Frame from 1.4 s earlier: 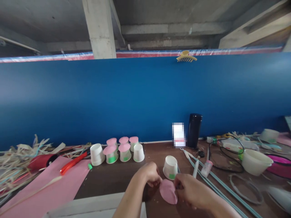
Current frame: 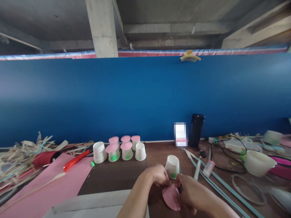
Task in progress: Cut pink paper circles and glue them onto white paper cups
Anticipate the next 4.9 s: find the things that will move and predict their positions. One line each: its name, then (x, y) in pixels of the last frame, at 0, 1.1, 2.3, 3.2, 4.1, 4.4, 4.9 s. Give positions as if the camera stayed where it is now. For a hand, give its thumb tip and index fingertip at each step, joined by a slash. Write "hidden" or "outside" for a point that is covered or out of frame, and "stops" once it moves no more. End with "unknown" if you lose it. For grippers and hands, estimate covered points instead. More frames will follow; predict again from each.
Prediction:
pink paper circle: (171, 197) (174, 160) (172, 155) (173, 160) stops
left hand: (169, 187)/(168, 187) (169, 158)/(167, 164) (166, 154)/(164, 157) (166, 158)/(165, 161) stops
right hand: (181, 200)/(177, 191) (180, 162)/(184, 169) (185, 153)/(187, 159) (186, 157)/(182, 151) (177, 162)/(173, 152) (179, 160)/(175, 151) (178, 160)/(174, 153)

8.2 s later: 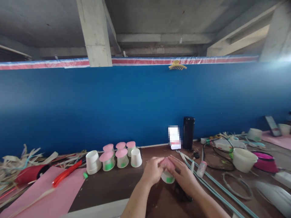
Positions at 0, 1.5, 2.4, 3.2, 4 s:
pink paper circle: (167, 164) (168, 165) (154, 151) hidden (149, 143)
white paper cup with green print: (168, 176) (169, 175) (157, 160) hidden (150, 150)
left hand: (166, 163)/(166, 157) (170, 182)/(154, 153) (158, 163)/(150, 152) unknown
right hand: (169, 166)/(168, 156) (183, 156)/(179, 157) (178, 160)/(175, 159) (173, 163)/(171, 165) (172, 165)/(170, 165)

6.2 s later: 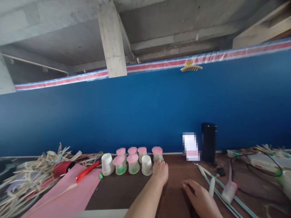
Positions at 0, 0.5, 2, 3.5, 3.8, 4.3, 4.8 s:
left hand: (164, 168)/(166, 168) (163, 170)/(164, 168) (162, 168)/(165, 165) (174, 169)/(178, 168) (160, 161)/(171, 157) (119, 161)/(125, 152) (111, 157)/(107, 152)

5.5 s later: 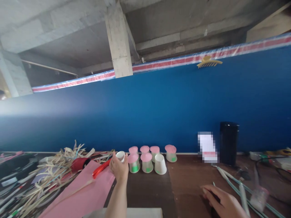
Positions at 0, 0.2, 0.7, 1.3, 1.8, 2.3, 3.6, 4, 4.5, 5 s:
plain white paper cup: (121, 158) (120, 158) (120, 157) (117, 152) (136, 145) (187, 186) (194, 186) (195, 187) (191, 188) (192, 188)
shallow white cardboard box: (134, 214) (134, 214) (134, 214) (134, 214) (134, 214) (134, 214) (134, 214) (134, 214) (134, 214) outside
left hand: (125, 154)/(114, 152) (123, 155)/(115, 151) (124, 155)/(116, 151) (120, 150)/(112, 146) (129, 141)/(125, 138) (187, 178)/(178, 164) (196, 197)/(188, 175) (192, 196)/(185, 174) (164, 176)/(167, 165) outside/(124, 207)
right hand: (204, 190)/(200, 190) (204, 191)/(200, 190) (205, 191)/(201, 191) (204, 192)/(201, 192) (204, 189)/(200, 187) (211, 185)/(203, 181) (204, 183)/(199, 179) (205, 183)/(199, 178) (204, 186)/(198, 182) (206, 185)/(200, 181)

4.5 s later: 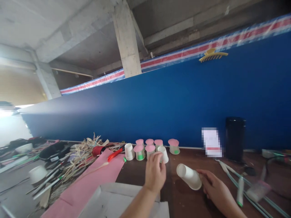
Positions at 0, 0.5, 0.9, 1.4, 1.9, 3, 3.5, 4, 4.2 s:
large pink paper sheet: (98, 177) (98, 177) (98, 177) (98, 177) (98, 177) (84, 191) (82, 192) (85, 189) (86, 188)
shallow white cardboard box: (121, 203) (132, 208) outside outside stops
left hand: (162, 162)/(165, 154) (121, 190)/(131, 183) (140, 196)/(149, 189) (84, 197)/(82, 203) (81, 207)/(80, 213) (83, 205)/(81, 212) (82, 209)/(81, 213) (85, 208)/(87, 207) (84, 207)/(87, 205)

